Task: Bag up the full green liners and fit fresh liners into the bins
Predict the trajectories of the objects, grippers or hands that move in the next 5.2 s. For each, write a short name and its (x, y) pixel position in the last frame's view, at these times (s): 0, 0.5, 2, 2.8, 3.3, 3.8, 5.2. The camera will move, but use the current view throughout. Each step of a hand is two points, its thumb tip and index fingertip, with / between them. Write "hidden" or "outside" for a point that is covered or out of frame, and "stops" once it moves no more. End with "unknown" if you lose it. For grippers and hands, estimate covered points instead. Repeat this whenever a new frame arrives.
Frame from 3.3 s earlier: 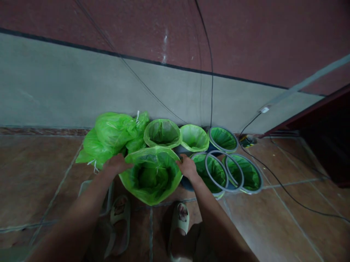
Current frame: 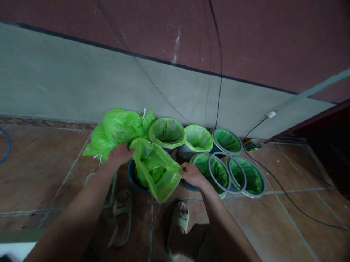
right hand: (181, 172)/(180, 172) (168, 167)/(170, 165) (167, 169)/(167, 162) (168, 186)/(174, 190) unknown

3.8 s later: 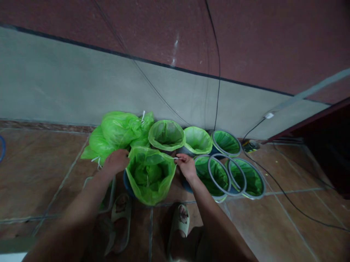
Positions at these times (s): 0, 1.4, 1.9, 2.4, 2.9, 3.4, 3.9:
full green drawstring liner: (151, 175) (150, 176) (149, 184) (148, 179) (149, 184) (151, 179) (150, 177)
left hand: (130, 159)/(130, 159) (148, 147)/(149, 153) (166, 168)/(164, 172) (161, 156)/(160, 163) (159, 160)/(163, 162) (161, 157)/(162, 157) (150, 152)/(150, 157)
right hand: (176, 160)/(176, 157) (175, 151)/(176, 144) (163, 154)/(160, 146) (165, 165)/(166, 173) (158, 165)/(158, 166) (166, 156)/(162, 159) (175, 159)/(175, 163)

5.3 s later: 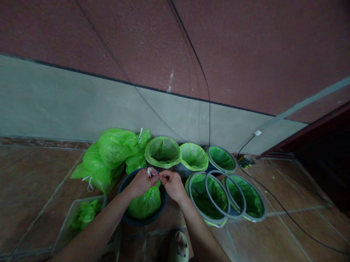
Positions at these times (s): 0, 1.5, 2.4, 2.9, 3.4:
left hand: (159, 176)/(157, 179) (159, 177)/(160, 177) (152, 188)/(151, 191) (153, 177)/(153, 178) (152, 189)/(154, 166)
right hand: (160, 177)/(157, 178) (162, 176)/(158, 181) (160, 181)/(157, 180) (153, 194)/(151, 171) (159, 187)/(155, 185)

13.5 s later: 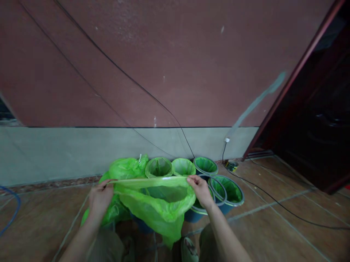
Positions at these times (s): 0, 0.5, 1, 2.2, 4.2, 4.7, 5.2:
empty green drawstring liner: (157, 205) (149, 184) (152, 167) (149, 198) outside (123, 249) (128, 233)
right hand: (188, 179)/(187, 179) (201, 162)/(198, 156) (194, 175)/(193, 170) (195, 183)/(190, 178) (153, 221)/(154, 229) (173, 191)/(173, 187) (179, 186)/(179, 183)

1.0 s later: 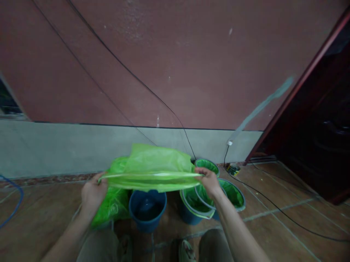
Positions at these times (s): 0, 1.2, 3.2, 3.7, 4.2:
empty green drawstring liner: (153, 168) (150, 199) outside (121, 251) (127, 234)
left hand: (103, 180)/(106, 176) (99, 194)/(100, 191) (78, 242)/(83, 244) (79, 229)/(80, 221) (97, 215)/(100, 217)
right hand: (195, 178)/(195, 172) (197, 187)/(192, 181) (152, 223)/(153, 231) (173, 194)/(173, 189) (180, 189)/(180, 185)

